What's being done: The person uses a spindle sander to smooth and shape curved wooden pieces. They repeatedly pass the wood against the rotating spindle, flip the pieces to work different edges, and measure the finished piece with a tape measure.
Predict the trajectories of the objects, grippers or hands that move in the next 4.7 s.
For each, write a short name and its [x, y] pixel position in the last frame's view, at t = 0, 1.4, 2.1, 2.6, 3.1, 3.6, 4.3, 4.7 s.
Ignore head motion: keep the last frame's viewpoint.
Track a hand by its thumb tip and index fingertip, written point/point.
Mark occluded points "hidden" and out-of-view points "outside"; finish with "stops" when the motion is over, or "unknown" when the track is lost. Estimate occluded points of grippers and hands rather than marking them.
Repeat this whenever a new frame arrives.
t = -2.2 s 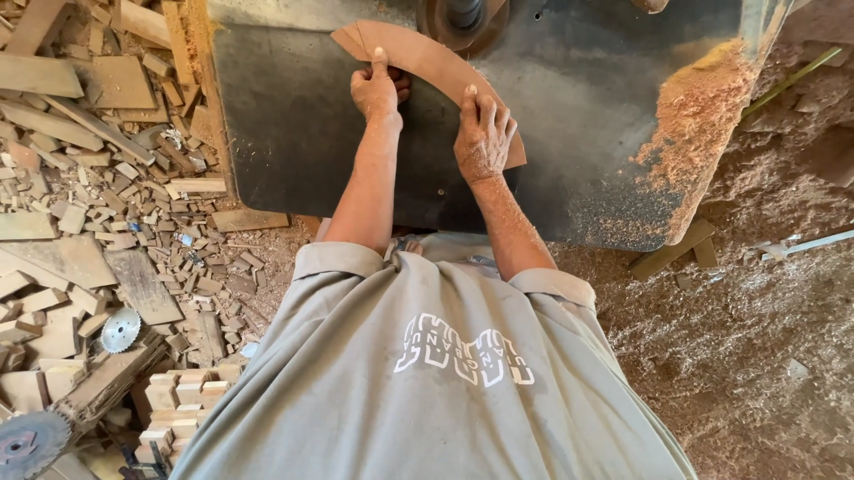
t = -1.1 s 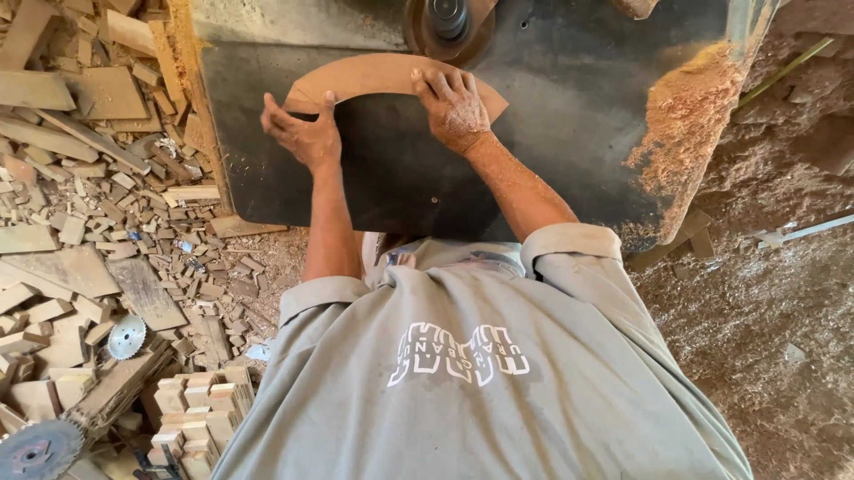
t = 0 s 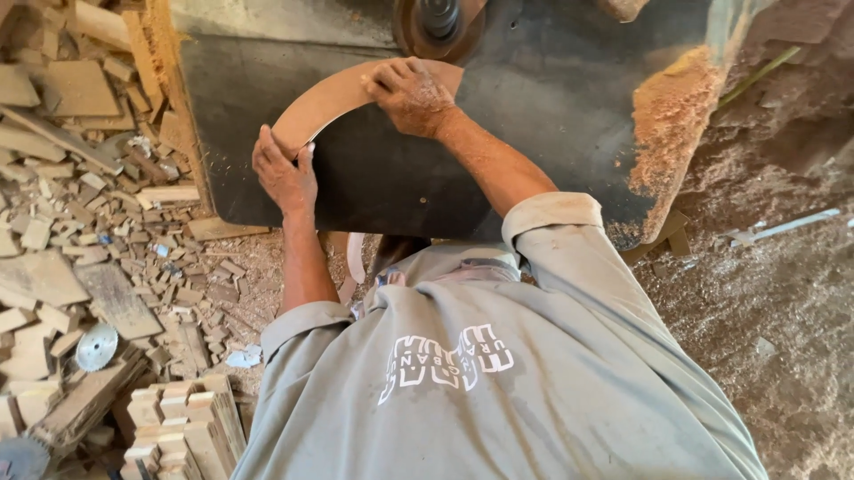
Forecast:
curved grooved wooden piece: [352, 87] [385, 211] [659, 208] [609, 237] [552, 264] [569, 296] [674, 292] [756, 307]
left hand: [303, 143]/[263, 128] [336, 228]/[321, 199] [655, 256]/[654, 229] [601, 240]/[614, 243] [568, 306]/[556, 283] [562, 325]/[562, 310] [683, 311]/[685, 269] [741, 310]/[738, 277]
right hand: [380, 91]/[365, 82] [421, 250]/[442, 205] [589, 279]/[625, 278] [581, 325]/[593, 286] [567, 318]/[575, 293] [581, 276]/[590, 263] [790, 251]/[760, 219] [851, 382]/outside

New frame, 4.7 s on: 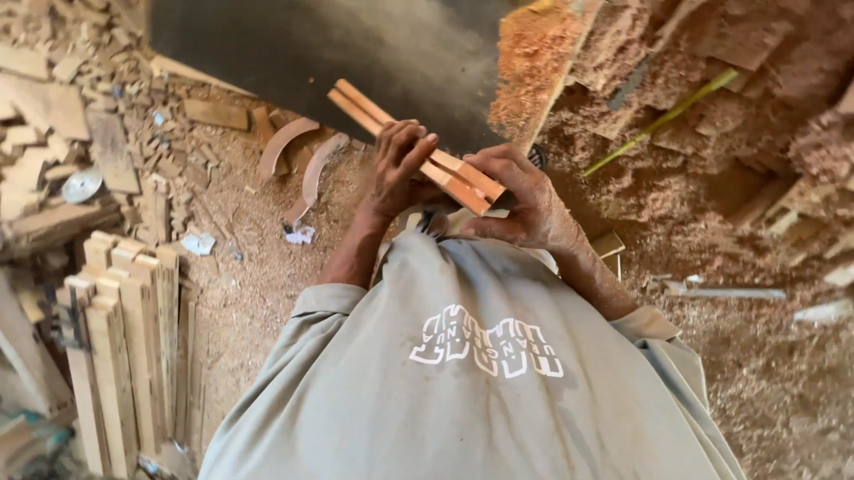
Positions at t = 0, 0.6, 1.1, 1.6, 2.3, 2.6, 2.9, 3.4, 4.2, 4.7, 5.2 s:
curved grooved wooden piece: [419, 152] [353, 200] [337, 217] [309, 272] [302, 371] [317, 351] [342, 323] [334, 289] [332, 220] [417, 143] [436, 141]
left hand: [452, 190]/[436, 139] [382, 204]/[355, 179] [354, 267]/[339, 234] [318, 300]/[312, 284] [296, 377]/[309, 366] [322, 359]/[329, 360] [350, 342]/[336, 337] [332, 300]/[342, 286] [367, 226]/[344, 191] [466, 155]/[452, 108] [487, 138]/[478, 94]
right hand: [463, 234]/[467, 158] [350, 243]/[322, 187] [321, 228]/[311, 184] [368, 168]/[358, 144] [349, 143]/[360, 133] [348, 141]/[360, 132] [336, 215]/[325, 202] [329, 272]/[324, 266] [427, 174]/[441, 158] [541, 237]/[543, 240] [626, 160]/[625, 164]

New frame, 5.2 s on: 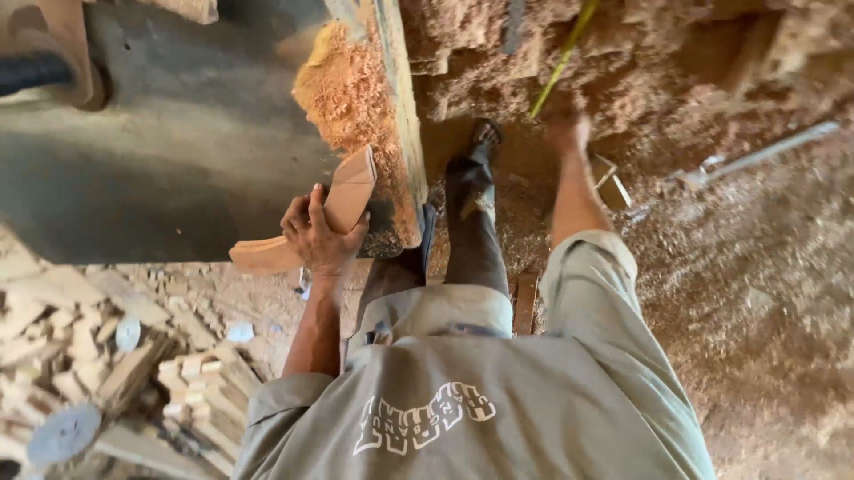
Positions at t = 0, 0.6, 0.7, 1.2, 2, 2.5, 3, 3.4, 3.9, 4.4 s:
curved grooved wooden piece: [318, 233] [314, 229] [315, 228] [315, 225] [320, 233] [308, 253] stops
yellow measuring tape strip: [566, 51] [596, 37] [600, 29] [506, 154] [511, 281] [590, 250] [496, 288] [492, 278] [501, 238] [509, 242]
left hand: [362, 215]/[318, 187] [365, 212]/[318, 181] [363, 211]/[319, 180] [360, 219]/[312, 189] [364, 221]/[316, 202] [382, 249]/[327, 215] [469, 239]/[473, 225] [462, 217]/[479, 205] [429, 228]/[425, 216] [406, 197]/[414, 185]
right hand: [561, 111]/[563, 113] [609, 30]/[615, 30] [604, 23]/[606, 36] [527, 160]/[524, 145] [482, 199]/[479, 204] [741, 206]/[765, 185] [596, 228]/[595, 252] [506, 220]/[501, 218] [499, 185]/[500, 192] [496, 185]/[502, 192]

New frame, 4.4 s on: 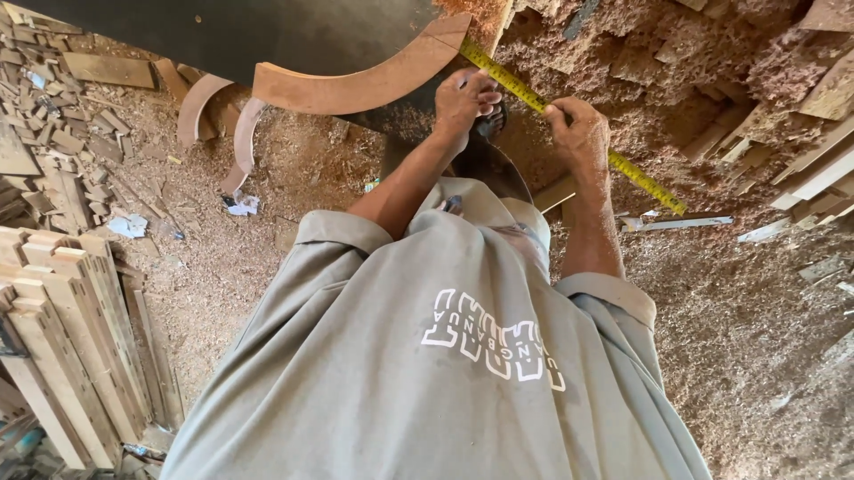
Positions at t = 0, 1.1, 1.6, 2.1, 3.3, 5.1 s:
yellow measuring tape strip: [574, 127] [601, 106] [607, 95] [608, 96] [583, 96] [542, 56]
left hand: [485, 70]/[485, 70] [490, 60]/[495, 62] [484, 53]/[495, 59] [478, 53]/[493, 58] [472, 49]/[484, 53] [474, 35]/[490, 39]
right hand: [548, 103]/[546, 114] [572, 87]/[570, 93] [573, 77]/[571, 82] [572, 77]/[572, 83] [565, 79]/[565, 85] unknown

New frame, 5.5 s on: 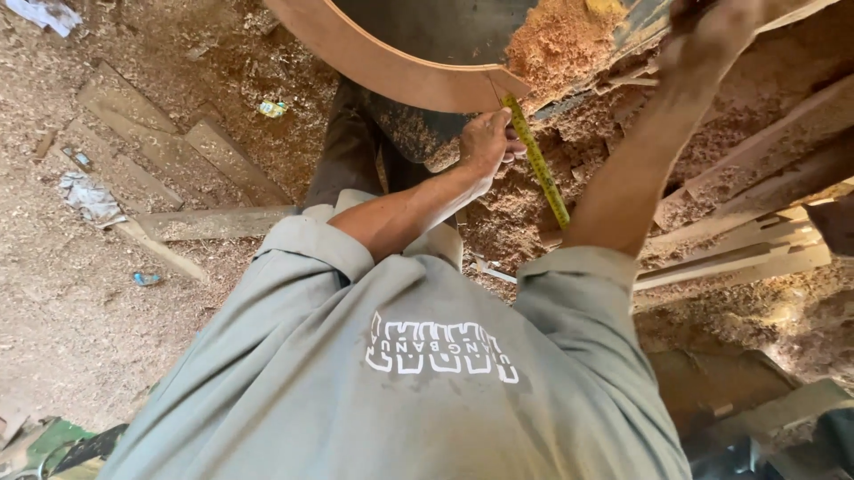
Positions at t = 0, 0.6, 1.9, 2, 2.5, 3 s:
yellow measuring tape strip: [540, 167] [550, 175] [547, 168] [548, 168] [547, 167] [523, 188]
dark pen: hidden [592, 72] [549, 66] [550, 67] [548, 70] [601, 109]
left hand: [505, 110]/[510, 117] [508, 106]/[511, 106] [509, 101]/[521, 113] [509, 101]/[520, 111] [510, 101]/[520, 110] [508, 127]/[513, 140]

